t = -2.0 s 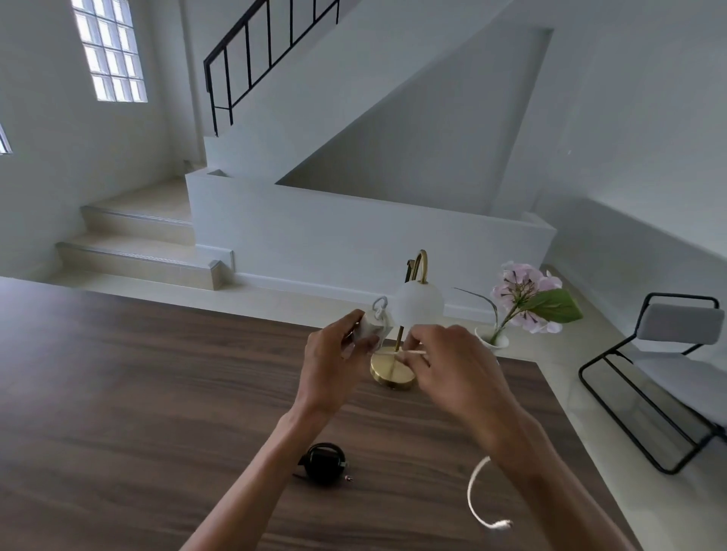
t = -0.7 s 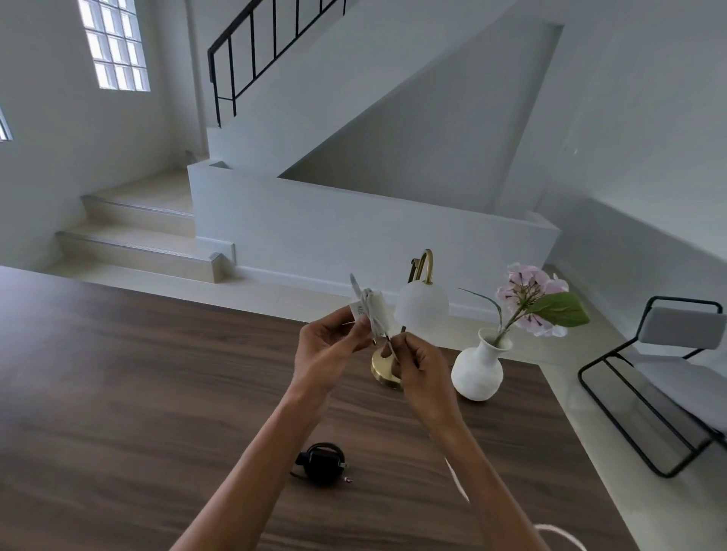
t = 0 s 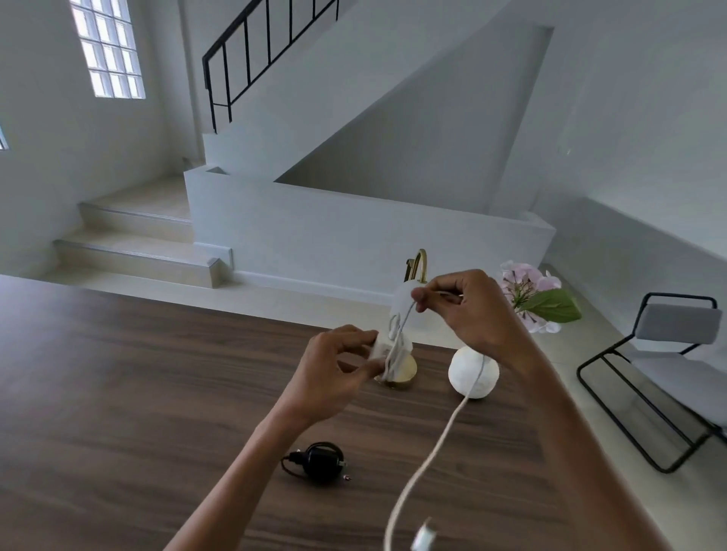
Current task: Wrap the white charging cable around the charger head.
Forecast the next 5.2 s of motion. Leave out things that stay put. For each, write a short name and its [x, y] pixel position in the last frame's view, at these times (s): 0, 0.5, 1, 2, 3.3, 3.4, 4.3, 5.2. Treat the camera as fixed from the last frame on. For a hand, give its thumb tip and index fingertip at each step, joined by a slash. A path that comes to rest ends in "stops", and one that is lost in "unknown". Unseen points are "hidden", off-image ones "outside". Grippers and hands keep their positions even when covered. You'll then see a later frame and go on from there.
white charger with cable: [390, 350] [370, 310] [385, 369] [378, 398] [368, 550] [366, 549] outside outside
left hand: [384, 362]/[389, 339] [373, 323]/[369, 305] [379, 381]/[382, 349] [375, 413]/[374, 383] outside outside outside/[369, 532] outside/[367, 525]
right hand: [409, 292]/[411, 307] [381, 358]/[372, 380] [407, 325]/[414, 344] [411, 429]/[397, 433] [399, 511]/[388, 522] [395, 512]/[385, 523] outside/[394, 547] outside

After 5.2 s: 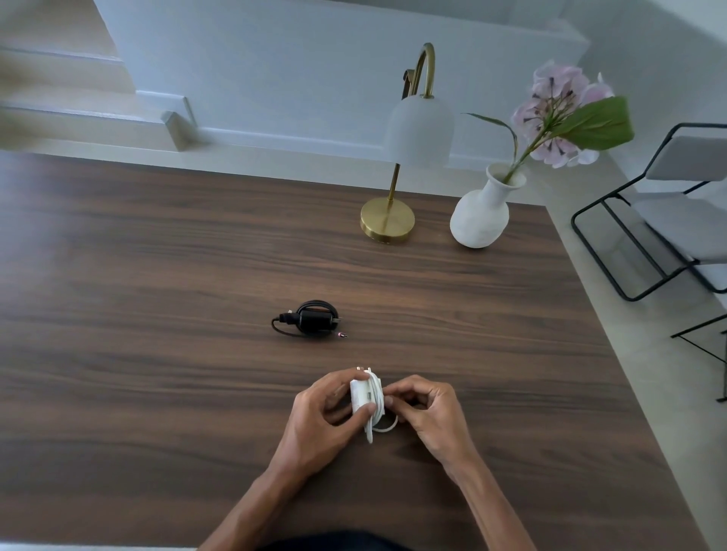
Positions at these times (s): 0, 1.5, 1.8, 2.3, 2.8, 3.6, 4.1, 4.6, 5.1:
left hand: [370, 402]/[366, 373] [364, 395]/[362, 366] [364, 393]/[362, 364] [363, 389]/[363, 363] [359, 394]/[363, 365] [362, 393]/[360, 365] [362, 393]/[360, 365] [360, 393]/[360, 363] [357, 387]/[355, 360]
right hand: [380, 401]/[380, 394] [376, 387]/[374, 380] [377, 385]/[375, 380] [376, 387]/[372, 380] [375, 388]/[373, 379] [374, 389]/[371, 383] [375, 387]/[375, 386] [375, 389]/[372, 387] [374, 396]/[371, 393]

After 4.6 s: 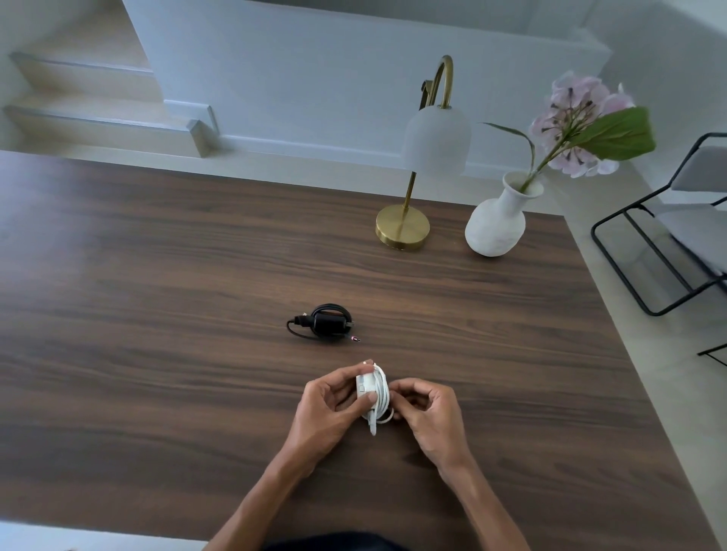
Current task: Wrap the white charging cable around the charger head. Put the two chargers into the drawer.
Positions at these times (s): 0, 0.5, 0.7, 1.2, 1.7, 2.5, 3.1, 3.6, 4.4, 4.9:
white charger with cable: [373, 393] [371, 394] [370, 393] [371, 395] [376, 393] [372, 390] [373, 389] [373, 388] [361, 412] [262, 440]
black charger with cable: [328, 323] [328, 323] [328, 323] [328, 323] [328, 323] [328, 323] [328, 323] [330, 325] [246, 399] [189, 438]
left hand: [371, 397]/[371, 367] [368, 391]/[367, 364] [367, 390]/[365, 366] [364, 389]/[366, 378] [343, 367]/[348, 369] [321, 377]/[327, 379] [326, 376]/[323, 379] [325, 330]/[325, 292] [261, 408]/[240, 393] [169, 461]/[141, 428]
right hand: [387, 394]/[383, 391] [385, 401]/[382, 397] [384, 398]/[379, 394] [373, 404]/[379, 394] [379, 407]/[385, 397] [379, 397]/[381, 387] [373, 397]/[385, 380] [350, 403]/[377, 367] [346, 425]/[371, 401] [244, 465]/[296, 405]

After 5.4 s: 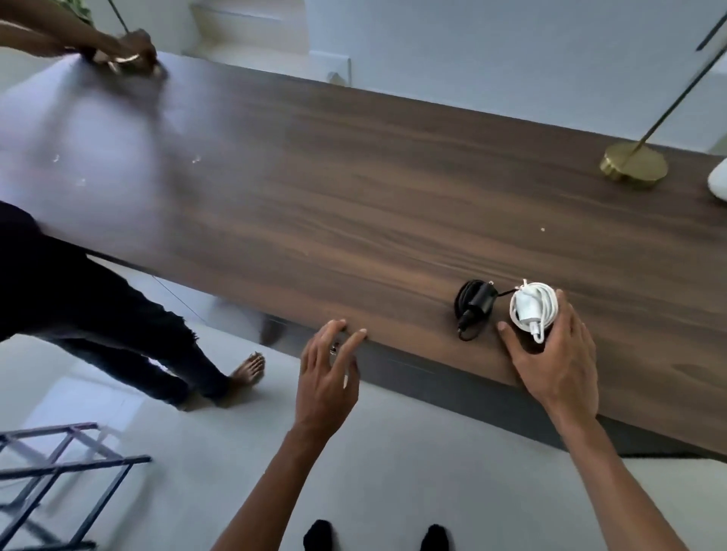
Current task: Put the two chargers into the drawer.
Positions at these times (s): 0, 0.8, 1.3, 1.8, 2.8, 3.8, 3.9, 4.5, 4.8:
white charger with cable: [533, 308] [532, 307] [532, 307] [532, 307] [532, 307] [405, 418] [379, 433] [360, 420] [363, 424]
black charger with cable: [475, 304] [475, 304] [475, 304] [475, 304] [475, 304] [320, 394] [302, 407] [332, 402] [331, 410]
dark drawer with white interior: [354, 366] [354, 366] [340, 352] [340, 348] [315, 395] stops
left hand: [348, 358]/[358, 330] [335, 404]/[330, 367] [331, 353]/[325, 353] [333, 357]/[333, 358] [396, 383]/[391, 366] [339, 408]/[331, 378] [321, 419]/[314, 391] [338, 411]/[334, 395] [333, 417]/[329, 403]
right hand: [503, 325]/[564, 293] [355, 434]/[400, 397] [355, 382]/[378, 367] [387, 369]/[387, 368] [454, 414]/[475, 379] [383, 414]/[398, 398] [359, 431]/[374, 415] [352, 420]/[361, 414] [360, 427]/[364, 423]

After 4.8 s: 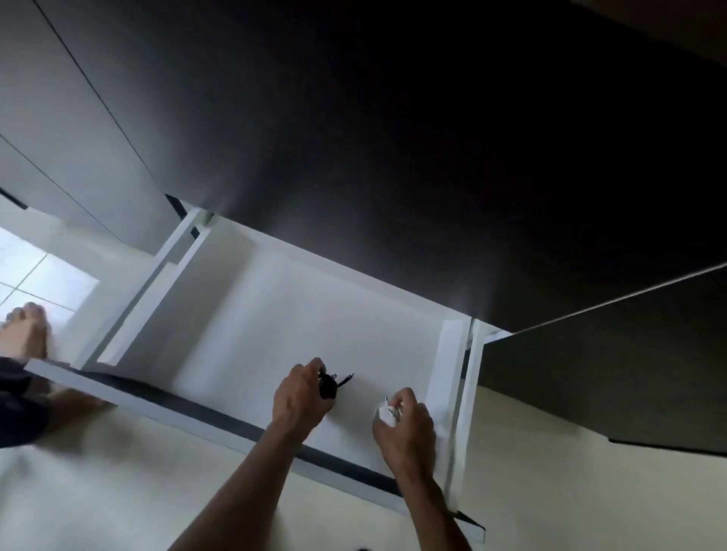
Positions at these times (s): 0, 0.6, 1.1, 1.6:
dark drawer with white interior: [290, 358] [290, 358] [305, 355] [332, 296]
left hand: [330, 396]/[322, 372] [260, 388]/[255, 391] [236, 396]/[257, 414] [298, 278]/[321, 285]
right hand: [379, 416]/[388, 411] [399, 423]/[403, 426] [402, 454]/[385, 477] [489, 349]/[439, 341]

